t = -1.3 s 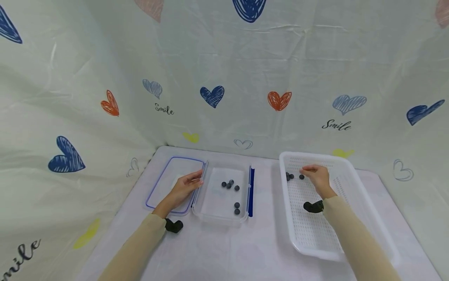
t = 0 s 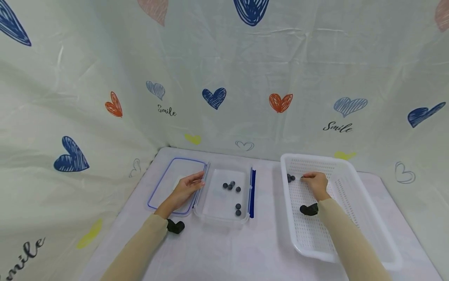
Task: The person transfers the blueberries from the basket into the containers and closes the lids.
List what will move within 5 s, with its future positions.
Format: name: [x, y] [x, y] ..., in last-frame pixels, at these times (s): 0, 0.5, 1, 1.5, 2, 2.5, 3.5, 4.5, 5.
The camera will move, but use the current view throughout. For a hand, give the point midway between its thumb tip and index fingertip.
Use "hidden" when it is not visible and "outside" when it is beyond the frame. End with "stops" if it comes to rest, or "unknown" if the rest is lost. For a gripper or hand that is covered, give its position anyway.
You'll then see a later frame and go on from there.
blueberry: [302, 179] [303, 178] [304, 175] [303, 171] [299, 167] [290, 169] [250, 181] [226, 190] [226, 202]
right hand: [303, 180] [304, 179] [305, 176] [304, 172] [300, 169] [290, 170] [249, 180] [226, 190] [228, 189]

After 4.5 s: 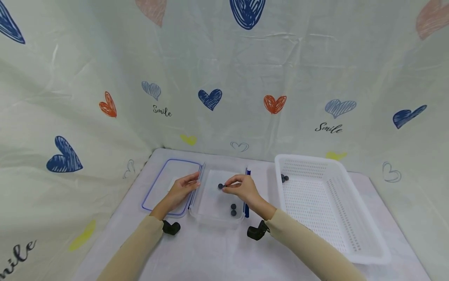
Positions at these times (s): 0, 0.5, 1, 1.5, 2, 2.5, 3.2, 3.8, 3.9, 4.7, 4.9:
blueberry: [224, 187] [224, 198] stops
right hand: [222, 190] [223, 189] [233, 181] [249, 172] [267, 166] [281, 163] [288, 169] [289, 173] [289, 174] stops

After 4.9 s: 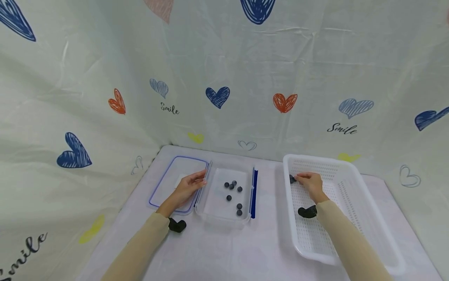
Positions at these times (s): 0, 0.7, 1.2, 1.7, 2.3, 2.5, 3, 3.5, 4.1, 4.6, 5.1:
blueberry: [295, 180] [295, 180] [295, 179] [300, 180] [303, 177] [304, 176] [305, 173] [299, 168] [280, 165] [258, 170] [245, 177]
right hand: [296, 177] [296, 179] [296, 180] [300, 179] [303, 176] [305, 175] [306, 171] [300, 166] [280, 163] [257, 169] [244, 176]

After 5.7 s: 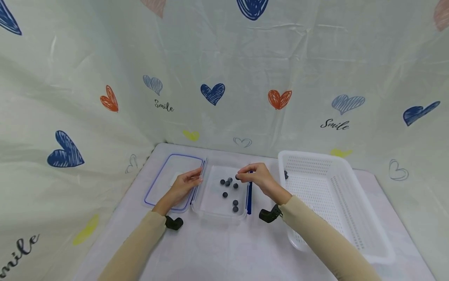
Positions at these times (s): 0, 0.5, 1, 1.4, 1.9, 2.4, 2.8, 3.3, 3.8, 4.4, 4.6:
blueberry: [237, 177] [209, 192] stops
right hand: [236, 176] [235, 176] [239, 173] [248, 166] [271, 156] [287, 158] [289, 165] [288, 172] [286, 177] stops

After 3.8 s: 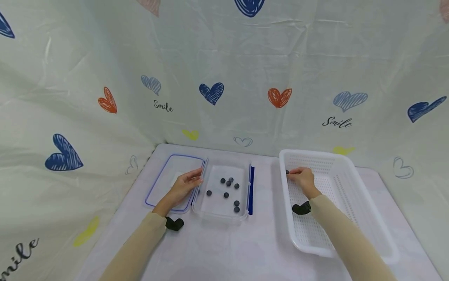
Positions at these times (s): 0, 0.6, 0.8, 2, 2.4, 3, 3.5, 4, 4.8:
blueberry: [288, 176] [288, 176] [288, 176] [297, 167] [289, 163] [262, 165] [244, 171] [235, 180] [232, 207]
right hand: [287, 176] [288, 177] [289, 177] [297, 166] [289, 163] [262, 166] [244, 172] [233, 182] [247, 173]

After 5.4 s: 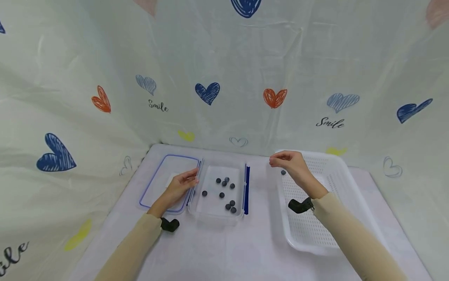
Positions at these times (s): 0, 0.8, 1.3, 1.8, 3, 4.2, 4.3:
blueberry: [283, 173] [283, 173] [283, 173] [283, 172] [285, 173] [294, 162] [292, 161]
right hand: [269, 159] [288, 163] [287, 169] [284, 174] [285, 176] [294, 164] [293, 163]

